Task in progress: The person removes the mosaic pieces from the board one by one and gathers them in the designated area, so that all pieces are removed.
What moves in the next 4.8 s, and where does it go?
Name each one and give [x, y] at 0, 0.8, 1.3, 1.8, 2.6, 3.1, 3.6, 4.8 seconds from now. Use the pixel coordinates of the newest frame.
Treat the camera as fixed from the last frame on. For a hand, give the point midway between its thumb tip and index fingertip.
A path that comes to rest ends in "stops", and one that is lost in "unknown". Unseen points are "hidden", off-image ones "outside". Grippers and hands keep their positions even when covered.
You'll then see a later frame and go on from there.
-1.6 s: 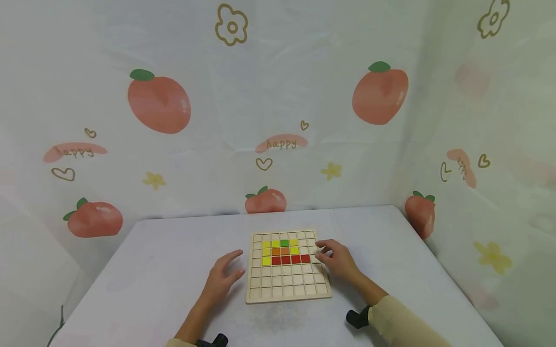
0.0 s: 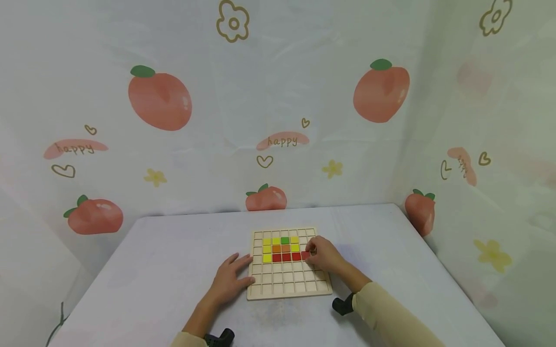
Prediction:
red square mosaic tile: [306, 255] [310, 251] [322, 246] [329, 242] [330, 236] stops
right hand: [304, 258] [304, 255] [319, 249] [328, 242] [331, 235] [326, 234] [313, 242] [293, 241]

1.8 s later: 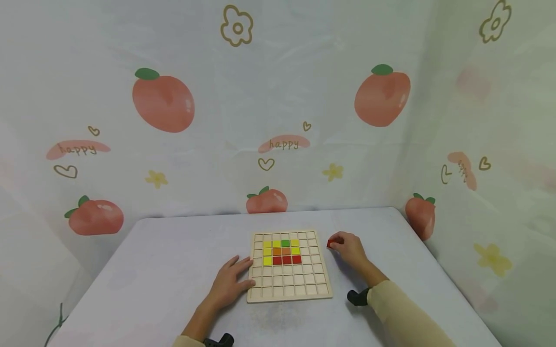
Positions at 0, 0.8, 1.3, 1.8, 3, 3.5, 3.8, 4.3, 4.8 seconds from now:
right hand: [329, 245] [332, 238] [326, 237] [313, 244] [293, 243] [294, 245] [293, 245] [292, 243] [298, 244]

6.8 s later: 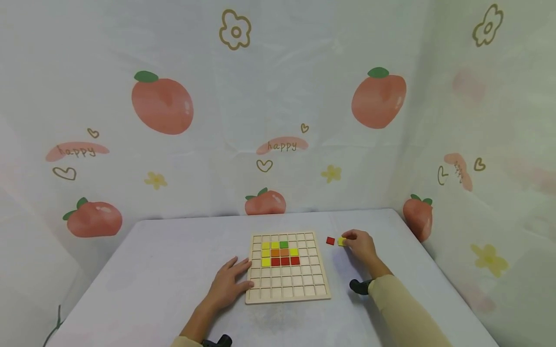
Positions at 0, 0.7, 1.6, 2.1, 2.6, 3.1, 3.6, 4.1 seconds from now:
right hand: [343, 240] [338, 233] [314, 238] [302, 242] [295, 251] stops

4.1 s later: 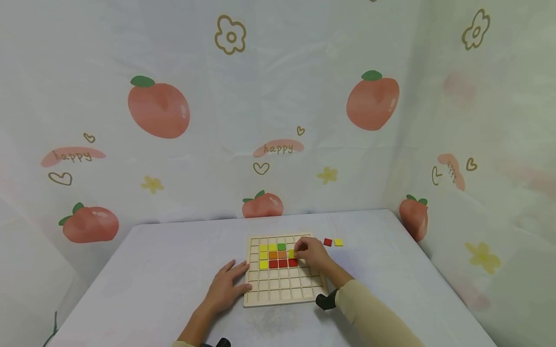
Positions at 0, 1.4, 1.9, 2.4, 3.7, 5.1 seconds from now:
yellow square mosaic tile: [293, 254] [341, 245] [349, 244] stops
right hand: [292, 254] [342, 244] [350, 243] [351, 236] [314, 238] [288, 265]

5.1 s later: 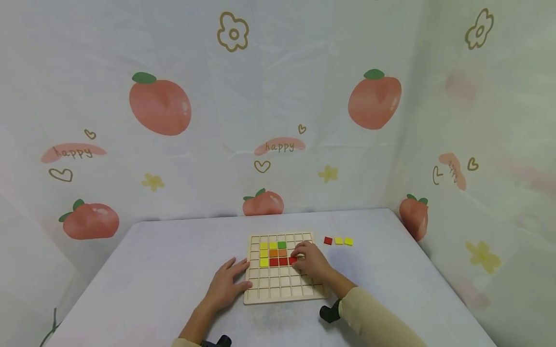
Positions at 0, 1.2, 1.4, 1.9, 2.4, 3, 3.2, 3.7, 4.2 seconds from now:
red square mosaic tile: [293, 260] [293, 260] [293, 260] [293, 259] [293, 259] [295, 260] [300, 260] [321, 257] [342, 253]
right hand: [289, 263] [290, 264] [290, 263] [289, 263] [289, 263] [291, 263] [296, 263] [319, 259] [340, 255]

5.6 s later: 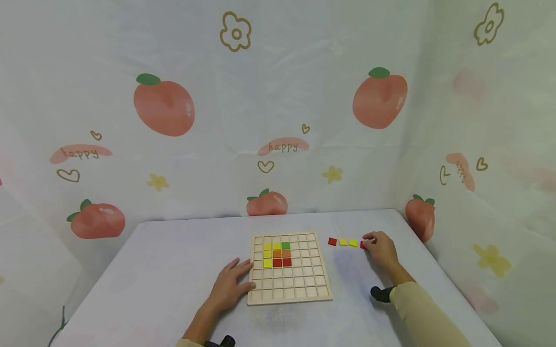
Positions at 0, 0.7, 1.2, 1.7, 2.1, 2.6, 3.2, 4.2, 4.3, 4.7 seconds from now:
right hand: [364, 242] [348, 236] [331, 234] [306, 235] [291, 239] [284, 246] stops

